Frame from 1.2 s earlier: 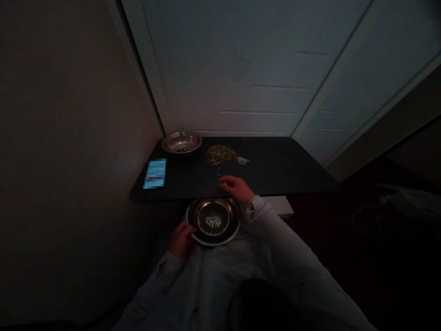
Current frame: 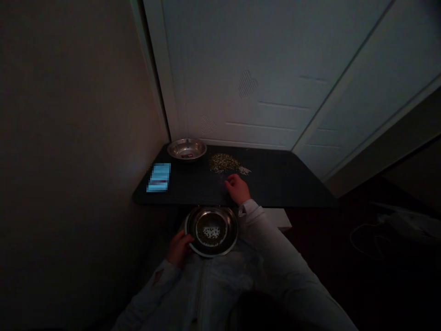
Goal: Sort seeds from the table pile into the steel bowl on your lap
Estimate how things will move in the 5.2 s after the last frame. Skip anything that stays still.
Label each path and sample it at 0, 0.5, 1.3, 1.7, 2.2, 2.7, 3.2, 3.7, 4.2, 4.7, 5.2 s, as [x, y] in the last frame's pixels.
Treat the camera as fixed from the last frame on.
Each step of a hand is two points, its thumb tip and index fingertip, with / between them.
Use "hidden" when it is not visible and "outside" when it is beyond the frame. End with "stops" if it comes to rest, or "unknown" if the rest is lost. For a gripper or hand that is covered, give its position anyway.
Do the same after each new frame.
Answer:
clear plastic scraper: [222, 181] [231, 177] [244, 172] [238, 177] [245, 174] [233, 172] [232, 172] [232, 172] [230, 174] [232, 173] [234, 174]
right hand: [226, 182]/[227, 181] [234, 181]/[237, 179] [251, 171]/[253, 171] [245, 178]/[246, 177] [252, 174]/[254, 175] [237, 171]/[237, 170] [238, 173]/[237, 171] [238, 174]/[237, 171] [236, 174]/[236, 173] [238, 174]/[239, 173] [243, 174]/[243, 174]

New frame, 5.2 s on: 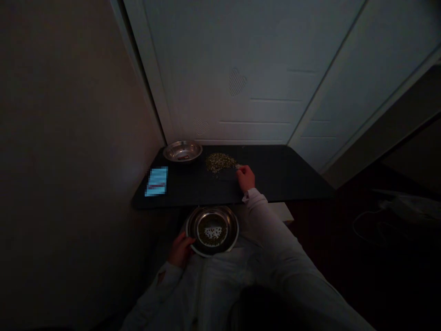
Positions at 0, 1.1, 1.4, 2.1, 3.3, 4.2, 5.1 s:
clear plastic scraper: [231, 173] [229, 175] [230, 174] [225, 176] [216, 177] [230, 184] [219, 186]
right hand: [239, 171]/[239, 172] [236, 175]/[236, 175] [238, 173]/[238, 174] [232, 176]/[232, 174] [221, 178]/[221, 176] [238, 182]/[238, 182] [227, 185]/[228, 185]

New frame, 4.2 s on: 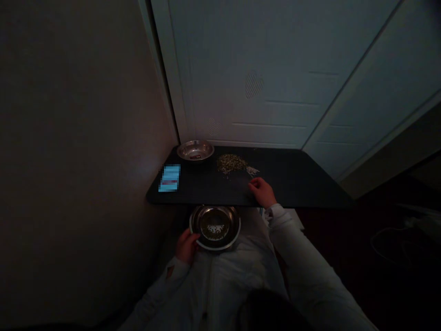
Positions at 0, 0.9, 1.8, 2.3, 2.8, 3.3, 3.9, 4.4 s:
clear plastic scraper: [241, 186] [230, 187] [224, 190] [224, 192] [223, 194] stops
right hand: [249, 184]/[250, 184] [238, 187]/[239, 186] [233, 190]/[233, 188] [232, 191]/[232, 188] [231, 192]/[231, 190] stops

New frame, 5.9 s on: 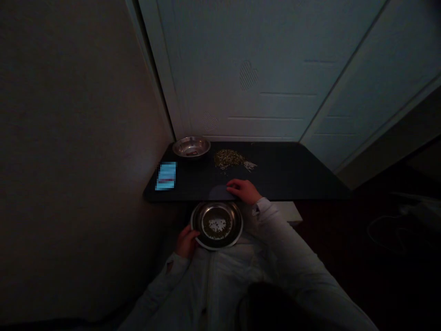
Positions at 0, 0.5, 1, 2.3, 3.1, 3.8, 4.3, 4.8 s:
clear plastic scraper: [220, 193] [248, 169] [236, 173] [226, 173] [222, 175] [216, 189] [215, 193] [220, 182]
right hand: [227, 190]/[226, 187] [252, 170]/[250, 171] [241, 171]/[243, 171] [233, 171]/[233, 171] [229, 173]/[229, 173] [222, 184]/[221, 183] [222, 189]/[221, 187] [227, 180]/[227, 179]

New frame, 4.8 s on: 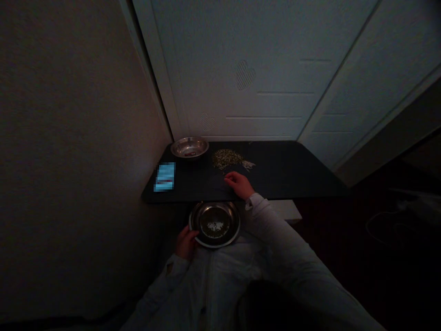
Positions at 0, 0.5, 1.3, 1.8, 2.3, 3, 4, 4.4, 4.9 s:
clear plastic scraper: [218, 182] [234, 173] [230, 180] [234, 182] [232, 182] [229, 192] [211, 189] [222, 177] [241, 173]
right hand: [226, 180]/[225, 179] [240, 171]/[239, 170] [238, 177]/[238, 177] [241, 180]/[241, 179] [241, 180]/[241, 180] [235, 188]/[235, 187] [216, 185]/[218, 183] [227, 178]/[229, 177] [247, 172]/[250, 172]

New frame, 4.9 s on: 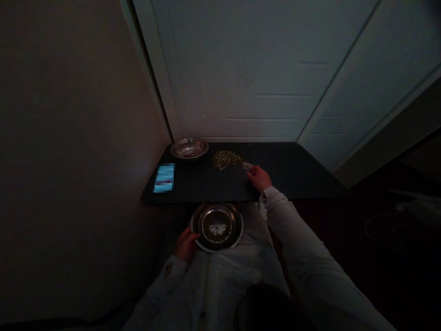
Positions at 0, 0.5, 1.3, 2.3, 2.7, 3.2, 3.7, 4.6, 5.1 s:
clear plastic scraper: [241, 174] [248, 181] [241, 177] [257, 164] [236, 166] [223, 168] [220, 171] stops
right hand: [247, 174]/[249, 173] [256, 183]/[255, 182] [247, 179]/[248, 178] [264, 161]/[264, 162] [240, 166]/[240, 165] [227, 167]/[227, 167] [225, 172]/[225, 171] stops

